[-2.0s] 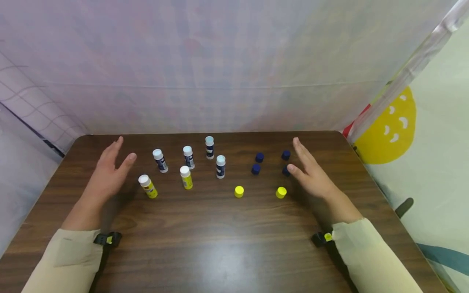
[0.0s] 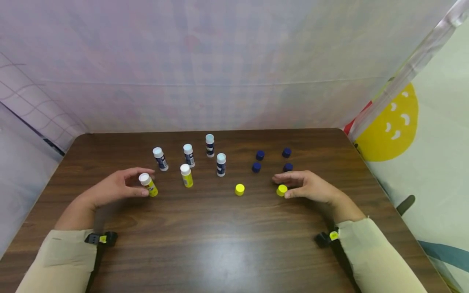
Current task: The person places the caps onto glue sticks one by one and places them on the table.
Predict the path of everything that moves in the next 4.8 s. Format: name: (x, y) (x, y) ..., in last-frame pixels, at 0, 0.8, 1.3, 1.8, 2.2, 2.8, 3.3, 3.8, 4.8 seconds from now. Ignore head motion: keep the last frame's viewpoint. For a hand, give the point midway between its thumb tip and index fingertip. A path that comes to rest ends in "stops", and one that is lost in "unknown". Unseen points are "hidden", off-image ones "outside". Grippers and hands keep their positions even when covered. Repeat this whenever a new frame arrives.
yellow glue stick: (149, 186) (149, 185) (149, 185) (150, 185) (152, 185) (156, 184) (159, 183) (165, 184) (178, 190)
yellow glue stick cap: (282, 190) (282, 191) (282, 191) (282, 191) (281, 190) (279, 189) (278, 186) (271, 185) (258, 180)
left hand: (162, 181) (161, 185) (161, 185) (163, 183) (163, 184) (168, 181) (172, 181) (176, 182) (190, 189)

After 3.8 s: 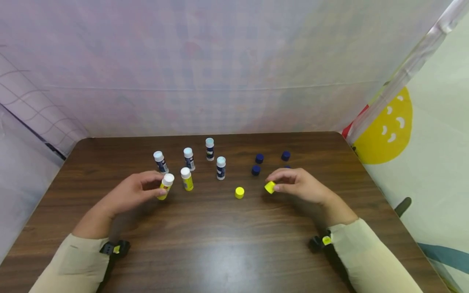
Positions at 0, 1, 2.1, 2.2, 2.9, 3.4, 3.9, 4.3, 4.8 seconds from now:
yellow glue stick: (166, 187) (179, 193) (198, 192) (199, 192) (203, 196) (205, 197) stops
yellow glue stick cap: (270, 187) (258, 182) (245, 179) (244, 179) (237, 183) (233, 186) (230, 189) (227, 192) (226, 192)
left hand: (177, 185) (191, 192) (209, 191) (210, 191) (215, 196) (217, 197) (221, 199) stops
right hand: (277, 184) (265, 180) (253, 177) (252, 178) (245, 181) (242, 185) (239, 189) (237, 191) (236, 192)

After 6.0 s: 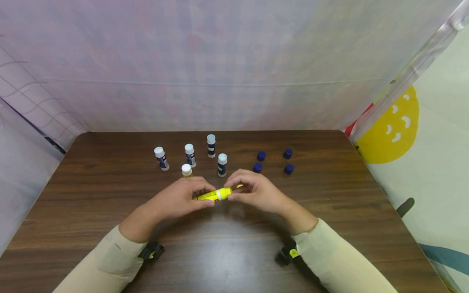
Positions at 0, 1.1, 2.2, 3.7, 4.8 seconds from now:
yellow glue stick: (209, 196) (211, 195) (212, 194) (209, 183) (189, 160)
yellow glue stick cap: (226, 193) (226, 191) (226, 190) (221, 176) (196, 151)
left hand: (223, 198) (226, 195) (227, 195) (221, 184) (201, 161)
right hand: (234, 193) (234, 191) (234, 190) (237, 183) (242, 179)

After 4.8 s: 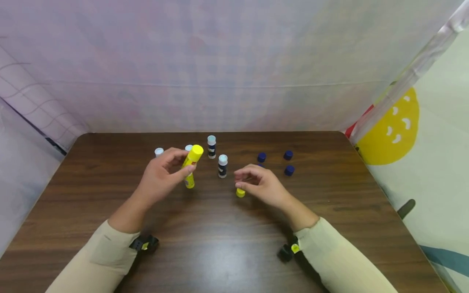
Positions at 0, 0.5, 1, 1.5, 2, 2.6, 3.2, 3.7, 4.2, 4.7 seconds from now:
yellow glue stick: (190, 161) (176, 150) (160, 137) (150, 132) (145, 132) (152, 134) (161, 136) (163, 138) stops
yellow glue stick cap: (196, 152) (178, 136) (158, 122) (147, 118) (142, 119) (147, 122) (157, 126) (159, 129) stops
left hand: (201, 162) (186, 147) (171, 133) (160, 127) (154, 128) (160, 130) (169, 134) (171, 136) stops
right hand: (242, 180) (244, 180) (244, 180) (244, 181) (244, 182) (244, 184) (244, 186) (243, 187) stops

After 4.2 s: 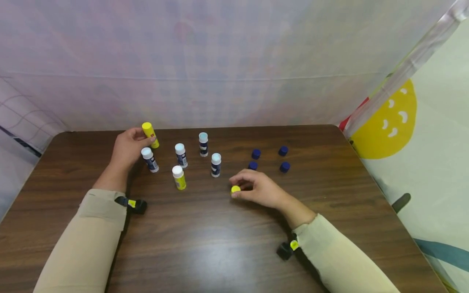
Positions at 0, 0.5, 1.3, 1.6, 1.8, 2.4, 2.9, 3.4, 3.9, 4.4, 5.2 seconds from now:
left hand: (160, 135) (160, 135) (159, 135) (158, 135) (156, 135) (155, 136) (149, 136) (144, 133) (144, 131) (151, 135) (173, 148)

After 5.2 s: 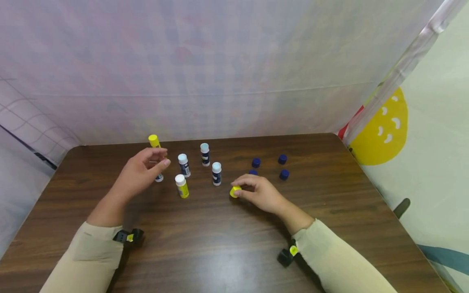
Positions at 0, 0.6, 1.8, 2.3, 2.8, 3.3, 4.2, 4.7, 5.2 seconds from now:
left hand: (176, 156) (186, 166) (195, 182) (194, 185) stops
right hand: (239, 189) (240, 187) (242, 182) (243, 183) (242, 184) (241, 185) (241, 184) (241, 183) (243, 180)

